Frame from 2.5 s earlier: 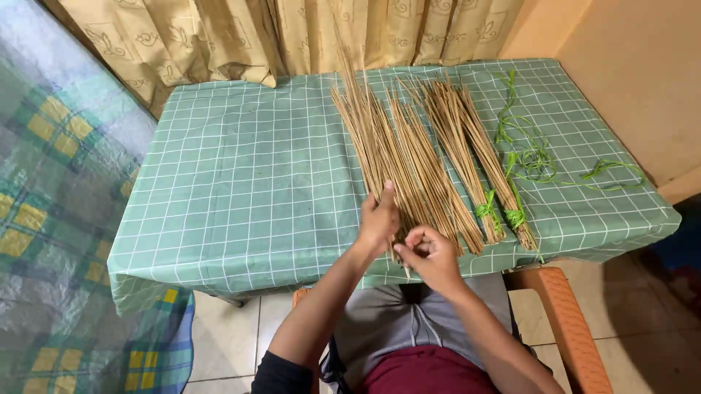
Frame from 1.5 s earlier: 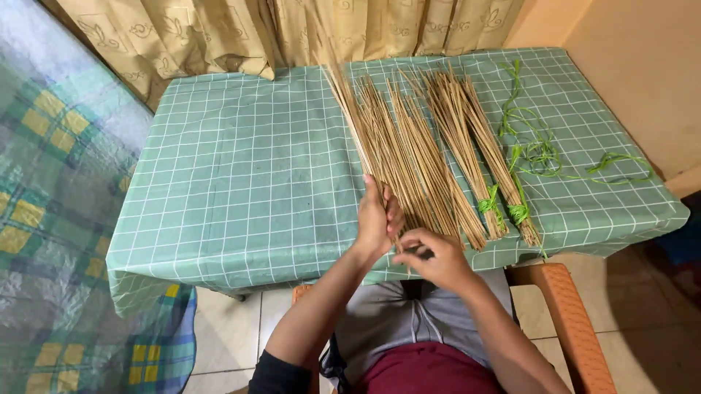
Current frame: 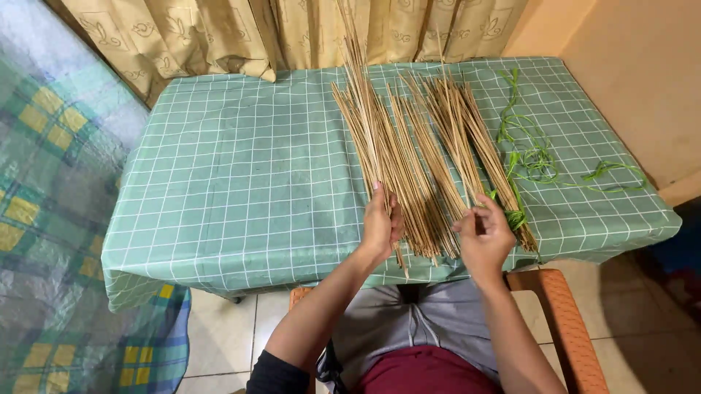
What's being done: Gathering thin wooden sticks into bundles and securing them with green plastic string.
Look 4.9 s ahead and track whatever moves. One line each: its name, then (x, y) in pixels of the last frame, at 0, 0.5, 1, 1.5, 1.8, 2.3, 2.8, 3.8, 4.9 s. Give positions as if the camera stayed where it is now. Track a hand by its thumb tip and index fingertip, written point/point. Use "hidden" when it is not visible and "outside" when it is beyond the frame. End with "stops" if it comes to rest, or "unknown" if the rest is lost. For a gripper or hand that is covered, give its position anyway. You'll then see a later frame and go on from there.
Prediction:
bunch of thin wooden sticks: (369, 140) (388, 137) (399, 133) (377, 149) (372, 142) (370, 139) (379, 133) (355, 135) (366, 133)
left hand: (373, 184)/(394, 202) (422, 196)/(413, 213) (413, 195)/(409, 204) (369, 180)/(403, 202) (370, 177)/(393, 199) (368, 178)/(389, 198) (383, 170)/(394, 197) (381, 177)/(390, 200) (365, 176)/(390, 199)
right hand: (468, 218)/(476, 197) (414, 239)/(416, 224) (400, 246)/(400, 231) (396, 250)/(403, 239) (421, 229)/(423, 226) (437, 225)/(440, 206) (419, 191)/(426, 186) (395, 265)/(399, 271) (441, 218)/(453, 203)

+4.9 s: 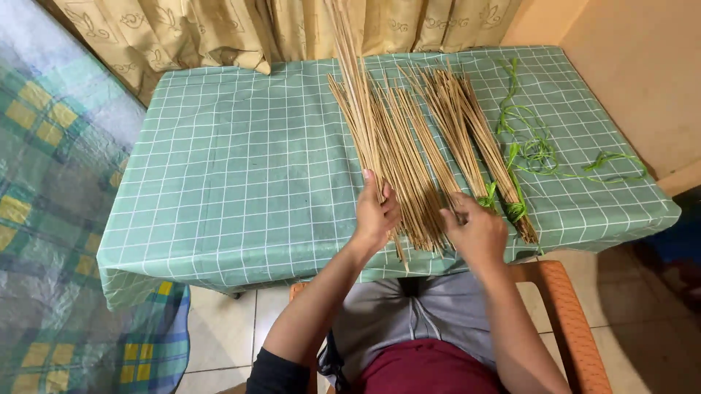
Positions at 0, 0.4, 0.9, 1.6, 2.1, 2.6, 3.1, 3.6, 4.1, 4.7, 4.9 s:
bunch of thin wooden sticks: (364, 126) (363, 126) (361, 121) (382, 118) (361, 124) (382, 119) (385, 113) (383, 112) (379, 113) (388, 112) (394, 114)
few thin wooden sticks: hidden hidden hidden hidden hidden hidden hidden (440, 148) (440, 153) (408, 141) hidden
left hand: (363, 171)/(388, 194) (363, 171)/(387, 195) (362, 168)/(385, 193) (398, 180)/(402, 200) (349, 170)/(385, 194) (374, 173)/(399, 204) (377, 177)/(398, 207) (378, 175)/(398, 203) (373, 175)/(394, 203) (384, 176)/(404, 197) (421, 187)/(409, 208)
right hand: (441, 212)/(452, 196) (451, 220)/(459, 186) (462, 210)/(476, 178) (409, 226)/(409, 211) (396, 258)/(401, 248) (441, 210)/(448, 206) (456, 227)/(457, 204) (464, 212)/(460, 190) (469, 211)/(467, 189) (414, 209)/(405, 212) (408, 217)/(409, 215)

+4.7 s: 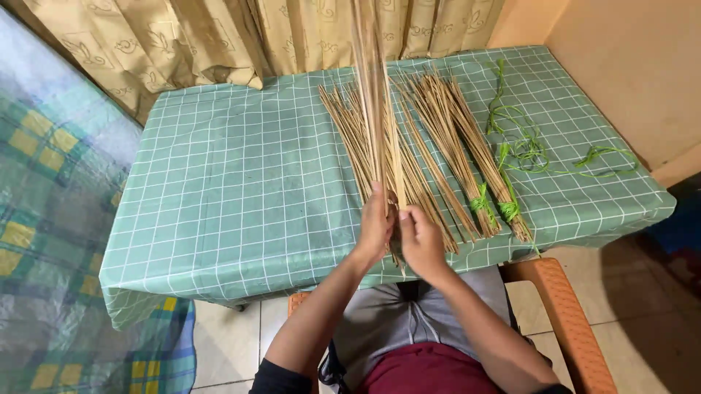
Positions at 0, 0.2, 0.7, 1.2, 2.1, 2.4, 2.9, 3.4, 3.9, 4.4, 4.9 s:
bunch of thin wooden sticks: (375, 120) (381, 123) (376, 124) (364, 128) (367, 127) (357, 123) (357, 124) (352, 125) (357, 125) (366, 127) (323, 132)
few thin wooden sticks: hidden hidden hidden hidden hidden hidden (432, 161) (455, 141) (390, 166) hidden hidden
left hand: (374, 183)/(396, 203) (411, 193)/(400, 214) (398, 191)/(398, 214) (387, 181)/(396, 207) (367, 179)/(390, 204) (357, 176)/(381, 201) (358, 177)/(382, 202) (354, 177)/(376, 200) (388, 182)/(385, 203) (388, 181)/(400, 211) (342, 169)/(358, 198)
right hand: (405, 215)/(397, 218) (400, 222)/(401, 221) (401, 232)/(401, 227) (409, 247)/(420, 231) (391, 246)/(405, 239) (406, 224)/(412, 223) (456, 218)/(456, 200) (467, 207)/(462, 185) (404, 227)/(408, 206) (389, 235)/(391, 209) (385, 269)/(389, 241)

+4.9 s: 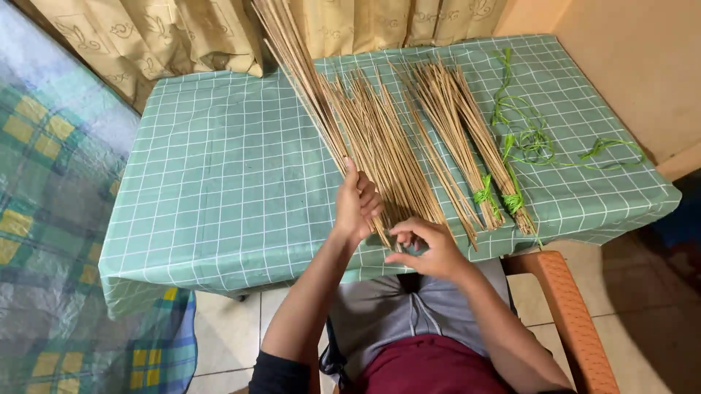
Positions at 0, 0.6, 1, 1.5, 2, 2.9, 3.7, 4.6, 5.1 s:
bunch of thin wooden sticks: (325, 120) (350, 118) (350, 117) (350, 119) (356, 119) (374, 117) (359, 115) (349, 108) (358, 116)
left hand: (345, 159)/(361, 188) (377, 167)/(378, 203) (379, 165)/(377, 202) (377, 166)/(379, 200) (385, 171)/(385, 202) (394, 174)/(400, 198) (351, 171)/(386, 196) (354, 165)/(383, 194) (398, 175)/(372, 187)
right hand: (387, 260)/(392, 233) (387, 248)/(398, 232) (384, 249)/(398, 227) (456, 199)/(461, 198) (471, 211)/(471, 209) (391, 233)/(392, 229) (388, 247)/(396, 233) (419, 196)/(420, 172) (394, 223)/(393, 209)

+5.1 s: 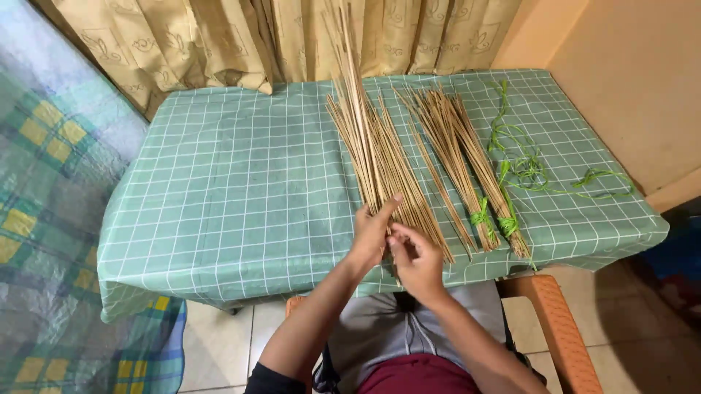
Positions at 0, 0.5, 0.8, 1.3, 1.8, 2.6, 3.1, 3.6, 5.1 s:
bunch of thin wooden sticks: (363, 137) (388, 133) (369, 132) (379, 134) (375, 136) (376, 140) (381, 132) (384, 136) (363, 154)
thin wooden stick: hidden hidden hidden hidden (434, 173) (417, 145) hidden hidden hidden
left hand: (399, 194)/(372, 205) (399, 200)/(399, 219) (379, 182)/(387, 214) (377, 188)/(397, 216) (372, 188)/(390, 214) (371, 187)/(393, 215) (411, 201)/(400, 210) (398, 210)/(401, 219) (399, 199)/(386, 208)
right hand: (393, 240)/(392, 226) (392, 248)/(397, 243) (384, 270)/(396, 264) (388, 262)/(405, 261) (433, 238)/(436, 227) (439, 229)/(438, 206) (401, 244)/(400, 225) (392, 248)/(398, 238) (393, 256)/(398, 244)

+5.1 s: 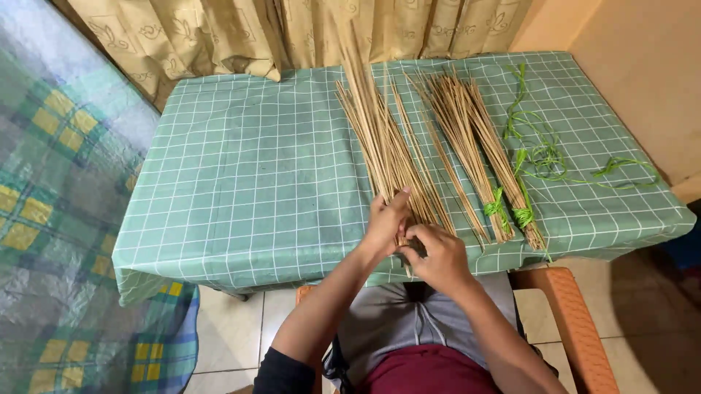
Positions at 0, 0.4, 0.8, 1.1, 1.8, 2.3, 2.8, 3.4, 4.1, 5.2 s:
bunch of thin wooden sticks: (372, 142) (373, 134) (376, 134) (380, 139) (379, 130) (385, 135) (386, 139) (383, 131) (387, 127) (399, 134)
thin wooden stick: hidden hidden (447, 166) (466, 147) hidden hidden hidden hidden hidden hidden
few thin wooden sticks: hidden hidden hidden hidden (451, 176) (451, 176) (451, 176) (451, 176) (448, 174) (416, 123)
left hand: (410, 188)/(395, 198) (403, 183)/(395, 194) (403, 185)/(387, 197) (411, 186)/(391, 195) (401, 203)/(402, 208) (411, 186)/(393, 198) (416, 191)/(409, 216) (406, 186)/(400, 201) (410, 191)/(400, 197) (415, 195)/(415, 211)
right hand: (403, 246)/(408, 235) (431, 225)/(437, 218) (443, 222)/(444, 201) (452, 217)/(457, 193) (403, 246)/(407, 230) (405, 247)/(414, 236) (407, 249)/(414, 236) (455, 221)/(463, 204) (460, 223)/(468, 194) (411, 223)/(424, 190)

